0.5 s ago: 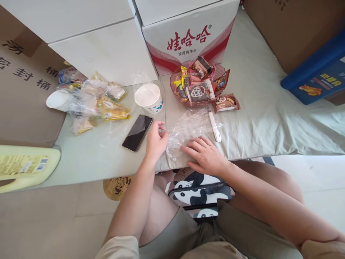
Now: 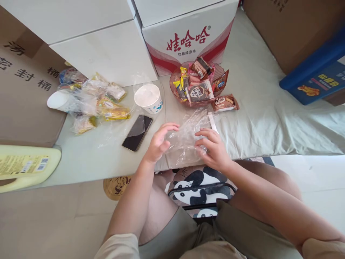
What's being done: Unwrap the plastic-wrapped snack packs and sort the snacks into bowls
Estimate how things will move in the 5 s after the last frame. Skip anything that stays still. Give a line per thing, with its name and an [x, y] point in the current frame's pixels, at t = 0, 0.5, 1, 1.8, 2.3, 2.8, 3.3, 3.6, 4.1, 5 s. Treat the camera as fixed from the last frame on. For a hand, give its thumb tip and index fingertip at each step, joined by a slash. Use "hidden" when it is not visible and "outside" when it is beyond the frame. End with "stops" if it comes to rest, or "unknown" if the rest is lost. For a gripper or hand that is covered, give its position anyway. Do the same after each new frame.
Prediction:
clear plastic wrap: [187, 137] [195, 131] [192, 133] [189, 137] [189, 141] [187, 151] [192, 136] [198, 141] [194, 142] [197, 137]
left hand: [172, 142]/[178, 131] [181, 135]/[183, 136] [180, 135]/[182, 136] [185, 144]/[183, 132] [189, 150]/[183, 128] [186, 150]/[184, 126] [187, 136]/[177, 136] [189, 140]/[188, 131] [195, 140]/[192, 137] [192, 136]/[185, 134]
right hand: [197, 146]/[194, 148] [207, 137]/[207, 137] [200, 140]/[201, 128] [193, 151]/[190, 149] [192, 152]/[195, 131] [201, 157]/[190, 145] [203, 138]/[201, 128] [201, 139]/[199, 141] [198, 146]/[196, 140] [199, 142]/[203, 133]

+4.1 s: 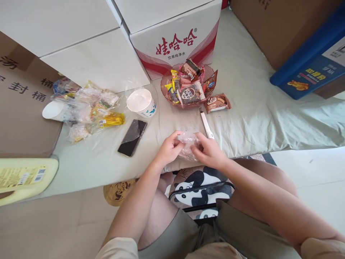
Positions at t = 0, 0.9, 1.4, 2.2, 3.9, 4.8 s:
clear plastic wrap: [188, 145] [190, 139] [189, 144] [208, 124] hidden hidden
left hand: [188, 143]/[186, 139] [185, 139]/[178, 137] [192, 144]/[187, 142] [191, 141]/[188, 139] unknown
right hand: [192, 148]/[190, 142] [193, 144]/[197, 134] [192, 145]/[193, 138] [216, 128]/[212, 130] [186, 144]/[177, 143] [186, 147]/[179, 148]

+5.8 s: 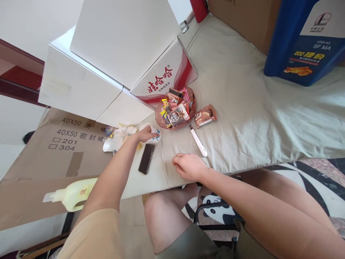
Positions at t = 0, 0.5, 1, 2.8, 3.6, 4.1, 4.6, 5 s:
clear plastic wrap: [121, 159] [121, 159] [121, 159] [121, 159] [121, 159] [128, 160] [117, 157] [143, 169]
yellow snack pack: [134, 147] [134, 147] [134, 147] [134, 147] [134, 147] [137, 150] [128, 153] [173, 155]
brown snack pack: [205, 116] [205, 116] [206, 117] [170, 108] stops
left hand: [160, 135]/[155, 134] [143, 133]/[142, 133] [192, 127]/[194, 123] [123, 150]/[110, 147] [135, 153]/[139, 154] [134, 151]/[129, 148] [125, 153]/[127, 152] [166, 156]/[167, 152]
right hand: [177, 166]/[175, 167] [179, 167]/[176, 168] [176, 170]/[175, 170] [180, 170]/[181, 173] [180, 171]/[182, 174] [181, 172]/[181, 174] [182, 172]/[181, 174] [175, 157]/[175, 147]

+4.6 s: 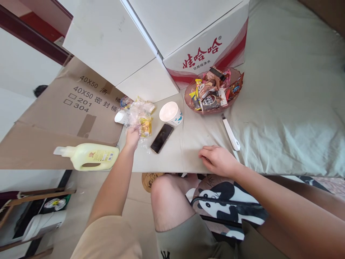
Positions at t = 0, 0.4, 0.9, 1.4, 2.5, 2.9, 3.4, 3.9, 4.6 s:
clear plastic wrap: [143, 124] [196, 134] [205, 131] [204, 146] [208, 144] [201, 151] [210, 127] [203, 126] [193, 125]
yellow snack pack: [144, 127] [203, 138] [213, 135] [211, 149] [212, 144] [203, 153] [208, 125] [200, 126] [191, 127]
white utility knife: [231, 133] [231, 133] [231, 133] [231, 133] [231, 133] [231, 133] [231, 128] [232, 123] [227, 127]
left hand: [142, 125]/[143, 125] [195, 137]/[194, 134] [208, 133]/[211, 130] [209, 145]/[212, 143] [212, 152]/[203, 147] [197, 145]/[200, 129] [208, 136]/[204, 127] unknown
right hand: [203, 158]/[200, 160] [205, 140]/[204, 130] [210, 135]/[209, 126] [215, 139]/[213, 138] [209, 137]/[215, 134] [204, 149]/[205, 138] [208, 141]/[211, 132] [230, 130]/[233, 129] [229, 133]/[226, 129]

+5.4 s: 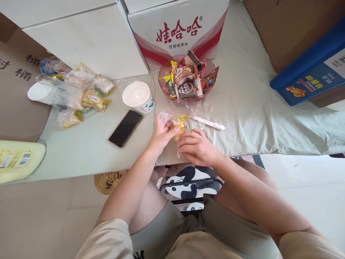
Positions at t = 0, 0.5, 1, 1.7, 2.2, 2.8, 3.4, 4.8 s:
clear plastic wrap: [181, 126] [182, 125] [169, 128] [151, 134] [178, 135] [184, 128] [180, 132] [181, 135]
yellow snack pack: [180, 126] [188, 128] [217, 123] [164, 72] stops
left hand: [176, 125]/[165, 112] [173, 121]/[173, 114] [153, 118]/[150, 114] [140, 121]/[141, 119] [154, 107]/[160, 105] [157, 124]/[148, 108] [151, 129]/[147, 129] [170, 134]/[172, 134]
right hand: [183, 149]/[178, 152] [186, 136]/[190, 119] [196, 130]/[205, 111] [178, 125]/[183, 109] [205, 122]/[207, 109] [225, 113]/[225, 110] [211, 121]/[213, 123] [193, 138]/[196, 142]

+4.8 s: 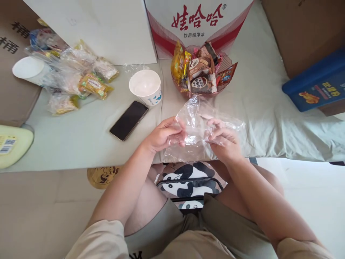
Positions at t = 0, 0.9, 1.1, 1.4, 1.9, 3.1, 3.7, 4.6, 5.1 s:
clear plastic wrap: [195, 131] [193, 127] [196, 134] [197, 124] [200, 132] hidden hidden hidden hidden
yellow snack pack: [178, 62] [178, 62] [178, 62] [178, 62] [178, 62] [178, 62] [191, 56] [252, 12] outside
red translucent bowl of snacks: [202, 73] [202, 73] [202, 73] [202, 73] [202, 73] [202, 73] [213, 68] [272, 25] outside
left hand: [184, 129]/[184, 129] [189, 129]/[189, 121] [181, 123]/[177, 130] [177, 121]/[170, 115] [207, 139]/[204, 126] [149, 84]/[150, 81] [210, 98]/[212, 84] [259, 51]/[263, 39] [236, 71]/[247, 54]
right hand: [208, 135]/[210, 140] [208, 126]/[204, 126] [219, 124]/[212, 131] [206, 128]/[212, 119] [201, 135]/[202, 136] [190, 133]/[184, 136] [213, 123]/[206, 125] [265, 91]/[255, 96] [255, 96]/[247, 99]

